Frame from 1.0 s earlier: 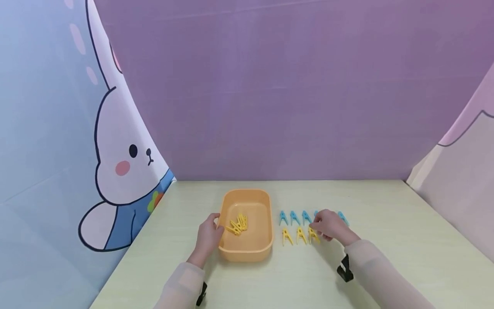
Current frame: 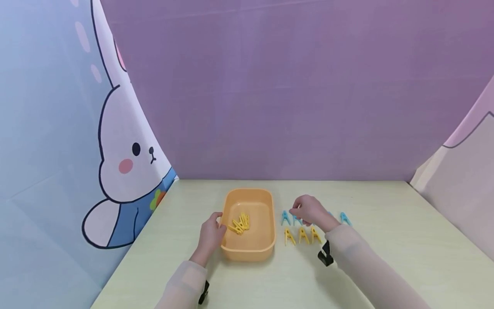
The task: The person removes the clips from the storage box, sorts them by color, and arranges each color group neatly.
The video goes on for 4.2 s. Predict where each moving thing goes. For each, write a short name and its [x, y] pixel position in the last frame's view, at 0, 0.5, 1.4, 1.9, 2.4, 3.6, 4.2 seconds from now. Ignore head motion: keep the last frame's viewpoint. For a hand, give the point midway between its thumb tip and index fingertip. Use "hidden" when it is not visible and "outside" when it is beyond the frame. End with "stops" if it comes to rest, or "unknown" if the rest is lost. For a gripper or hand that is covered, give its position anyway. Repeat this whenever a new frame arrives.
right hand: [291, 213] [276, 212] [262, 213] [253, 216] [244, 215] [238, 211] [244, 210]

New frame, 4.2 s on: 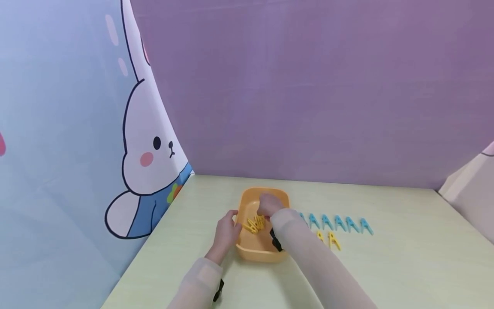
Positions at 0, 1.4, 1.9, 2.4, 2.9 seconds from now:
yellow clothespin: [261, 222] [262, 224] [263, 221] [266, 214] [267, 203]
right hand: [259, 211] [261, 223] [261, 217] [261, 214] [267, 209]

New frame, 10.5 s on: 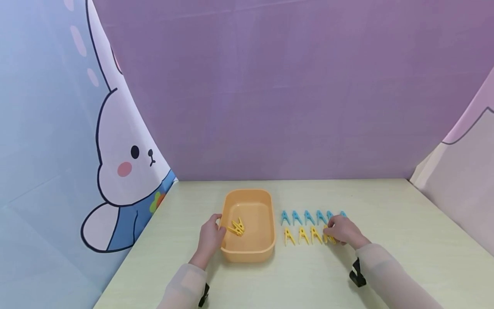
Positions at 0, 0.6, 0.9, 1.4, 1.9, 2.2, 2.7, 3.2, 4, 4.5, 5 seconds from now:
right hand: [327, 233] [326, 234] [327, 228] [318, 216] [304, 207] [298, 203] [282, 194] [272, 194] [261, 195] [256, 197] [252, 198]

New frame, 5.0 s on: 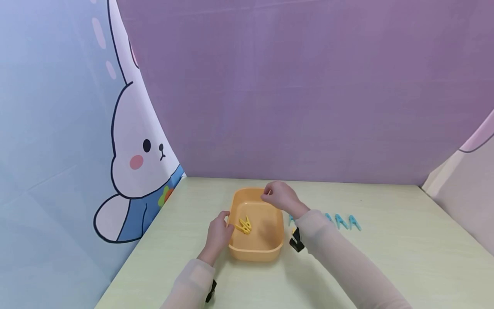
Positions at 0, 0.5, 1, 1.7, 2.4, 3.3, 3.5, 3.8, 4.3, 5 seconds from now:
right hand: [262, 198] [256, 200] [250, 202] [245, 203] [244, 205] [242, 208] [244, 210] [245, 211] [246, 216] [247, 218]

